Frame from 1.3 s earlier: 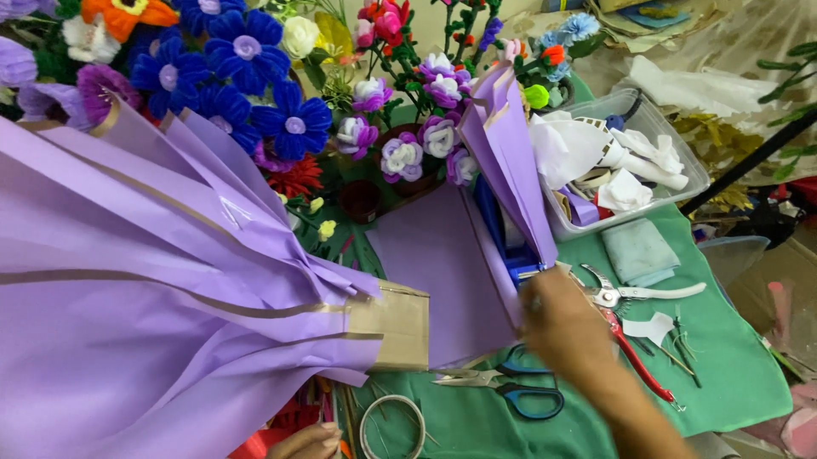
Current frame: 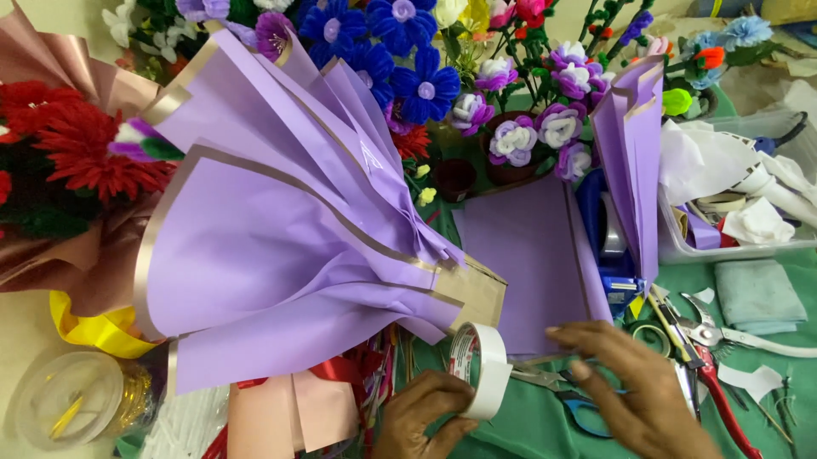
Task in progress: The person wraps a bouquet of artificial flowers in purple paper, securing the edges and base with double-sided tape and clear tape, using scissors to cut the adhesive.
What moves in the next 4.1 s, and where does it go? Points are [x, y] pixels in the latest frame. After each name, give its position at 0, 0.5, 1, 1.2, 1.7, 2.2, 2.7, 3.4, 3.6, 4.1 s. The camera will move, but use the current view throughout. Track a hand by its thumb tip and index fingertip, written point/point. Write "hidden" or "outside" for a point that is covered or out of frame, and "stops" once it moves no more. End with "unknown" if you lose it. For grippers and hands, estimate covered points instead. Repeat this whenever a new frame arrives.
white double-sided tape roll: [479, 370] [484, 378] [484, 367] [479, 363] [490, 360] [494, 364] [503, 364] stops
blue and black handled scissors: [564, 385] [564, 385] [570, 387] [574, 394] [636, 391] [578, 380] [581, 385] stops
left hand: [479, 417]/[472, 404] [483, 415]/[486, 401] [484, 407]/[491, 384] [478, 392]/[485, 379] [487, 393]/[495, 383] [498, 398]/[502, 386] [505, 395]/[511, 387] stops
right hand: [578, 365]/[553, 334] [579, 370]/[573, 360] [606, 419]/[598, 388] [605, 423]/[603, 397] [643, 458]/[663, 399] [607, 434]/[614, 390] [612, 434]/[624, 398] [615, 432]/[624, 409] [613, 435]/[633, 418] [615, 435]/[634, 413]

